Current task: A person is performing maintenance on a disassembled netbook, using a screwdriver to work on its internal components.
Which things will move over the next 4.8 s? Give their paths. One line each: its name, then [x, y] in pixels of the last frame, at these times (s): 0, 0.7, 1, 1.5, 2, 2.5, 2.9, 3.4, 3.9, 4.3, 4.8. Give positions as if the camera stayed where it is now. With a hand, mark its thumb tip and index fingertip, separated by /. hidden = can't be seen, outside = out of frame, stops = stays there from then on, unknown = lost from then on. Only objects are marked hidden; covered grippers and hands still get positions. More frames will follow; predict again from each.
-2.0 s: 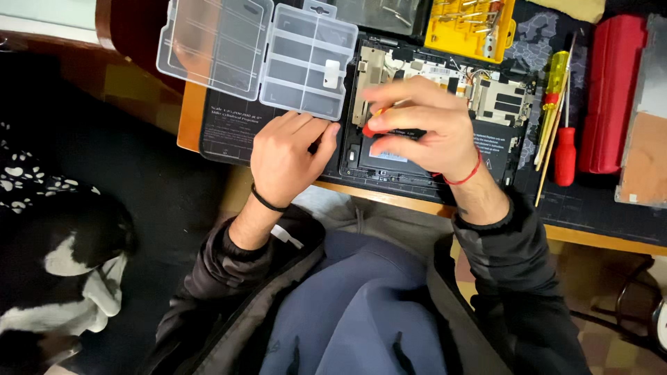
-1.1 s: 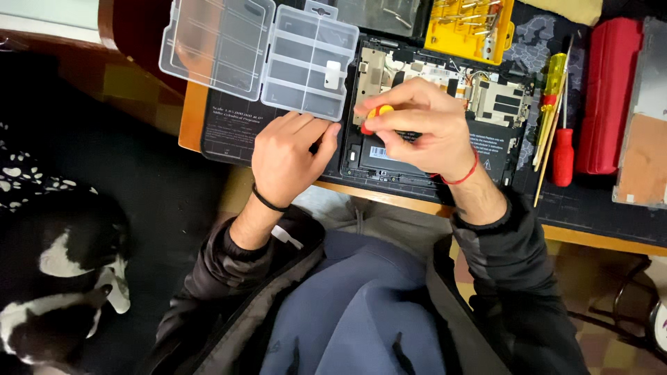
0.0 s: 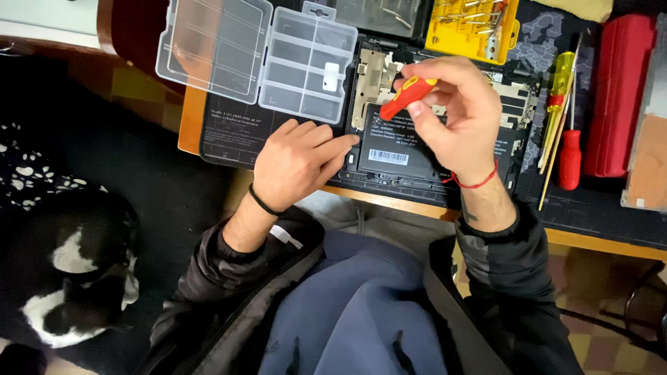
red and yellow screwdriver: [406, 97] [386, 110] [379, 125] [371, 132] [376, 136] [374, 133] [371, 132] [372, 130] [382, 124] [419, 98] [432, 111]
metal screwdriver bit: [373, 122] [360, 134] hidden hidden hidden hidden hidden hidden hidden [379, 116] [398, 141]
right hand: [412, 98]/[414, 73] [394, 113]/[387, 91] [377, 129]/[380, 111] [366, 136]/[368, 124] [373, 142]/[371, 132] [372, 134]/[368, 127] [367, 136]/[373, 123] [365, 147]/[367, 135] [389, 130]/[374, 133] [430, 95]/[429, 80] [431, 112]/[444, 84]

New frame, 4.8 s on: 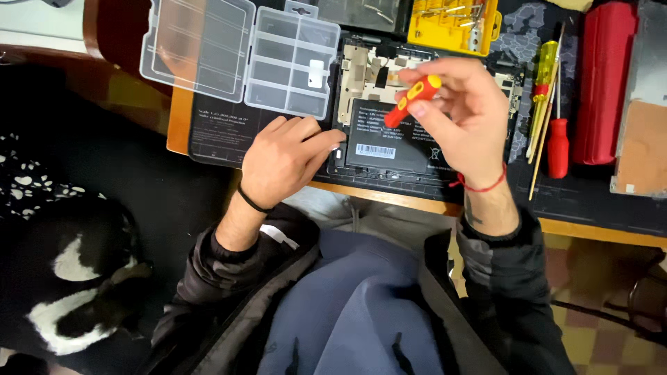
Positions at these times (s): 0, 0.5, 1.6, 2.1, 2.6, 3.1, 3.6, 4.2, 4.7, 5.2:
red and yellow screwdriver: [412, 101] [412, 152] [410, 148] [408, 150] [407, 159] [413, 155] [406, 178] [415, 150] [414, 150] [394, 166]
metal screwdriver bit: [379, 132] [380, 167] [378, 165] [378, 166] [375, 170] [377, 168] [372, 176] [377, 168] [376, 168] hidden
left hand: [331, 139]/[338, 139] [329, 133]/[329, 128] stops
right hand: [411, 102]/[422, 74] [420, 159]/[429, 130] [414, 154]/[423, 126] [413, 155]/[421, 126] [401, 170]/[416, 143] [416, 161]/[428, 137] [405, 186]/[415, 166] [422, 152]/[433, 128] [418, 153]/[430, 129] [385, 176]/[401, 148]

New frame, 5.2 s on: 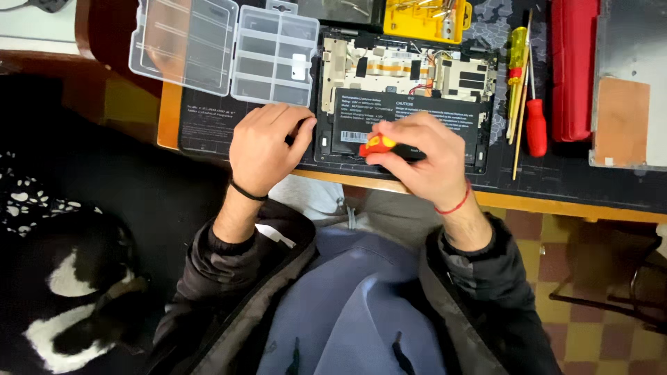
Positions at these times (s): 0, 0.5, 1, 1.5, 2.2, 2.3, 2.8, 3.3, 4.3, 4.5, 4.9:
red and yellow screwdriver: [376, 145] [370, 146] [368, 144] [371, 150] [370, 149] [370, 148] [441, 121] [537, 133] [512, 134] [510, 132] [493, 118]
metal screwdriver bit: hidden hidden hidden hidden hidden hidden [391, 141] [481, 149] [464, 148] [460, 143] [441, 124]
left hand: [311, 119]/[310, 119] [311, 116]/[310, 118] [311, 118]/[310, 120] [310, 117]/[310, 118] [310, 117]/[310, 118] [310, 116]/[310, 118] [309, 117]/[309, 115] [300, 114]/[298, 112] [313, 110]/[322, 104] [331, 112]/[340, 107] [436, 137]/[450, 111]
right hand: [369, 156]/[381, 126] [364, 154]/[359, 134] [362, 159]/[367, 133] [367, 160]/[365, 144] [372, 151]/[368, 143] [371, 150]/[362, 135] [451, 124]/[468, 95] [557, 137]/[575, 112] [512, 136]/[539, 110] [509, 132]/[529, 117] [495, 119]/[506, 108]

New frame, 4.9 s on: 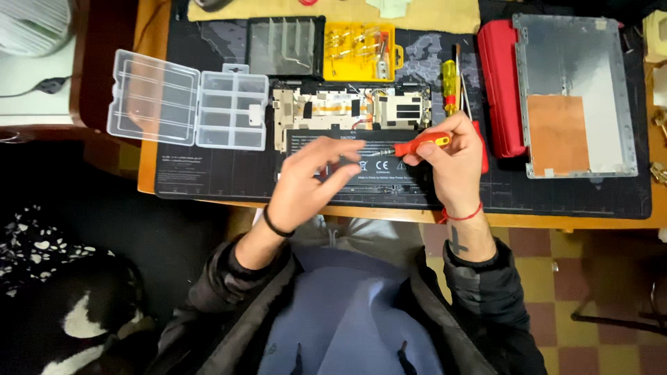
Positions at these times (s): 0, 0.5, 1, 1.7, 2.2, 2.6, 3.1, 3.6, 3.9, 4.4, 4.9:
red and yellow screwdriver: [421, 144] [389, 159] [397, 125] [400, 110] [396, 112] [398, 112] [398, 111] [395, 109] [394, 110] [398, 101] [403, 98]
metal screwdriver bit: [377, 153] [355, 150] [312, 98] hidden hidden hidden hidden hidden hidden hidden hidden
silver screwdriver bit: [297, 64] [297, 64] [297, 64] [297, 64] [297, 64] [297, 64] [297, 64] hidden hidden hidden [366, 82]
left hand: [358, 166]/[363, 144] [359, 154]/[359, 141] [303, 99]/[309, 93] [299, 37]/[298, 44] [296, 41]/[291, 33] [286, 60]/[289, 68] [289, 58]/[286, 60] [309, 56]/[313, 53] [314, 57]/[324, 55] [338, 62]/[344, 62] [359, 76]/[364, 68]
right hand: [420, 145]/[434, 133] [374, 174]/[389, 151] [379, 134]/[386, 118] [388, 116]/[394, 103] [385, 122]/[389, 106] [386, 121]/[391, 107] [387, 121]/[392, 106] [382, 116]/[385, 101] [382, 116]/[385, 102] [384, 107]/[388, 93] [393, 101]/[394, 93]

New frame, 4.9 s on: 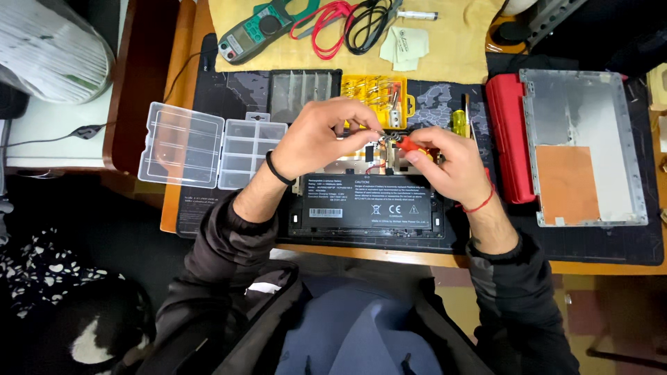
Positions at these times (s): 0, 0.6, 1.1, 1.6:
red and yellow screwdriver: [416, 148] [412, 151] [405, 154] [406, 163]
left hand: [376, 133]/[381, 127] [377, 137]/[382, 131] [385, 143]/[388, 136] [386, 145]/[389, 136]
right hand: [406, 151]/[407, 143] [402, 155]/[403, 144] [405, 156]/[399, 151] [414, 154]/[390, 154]

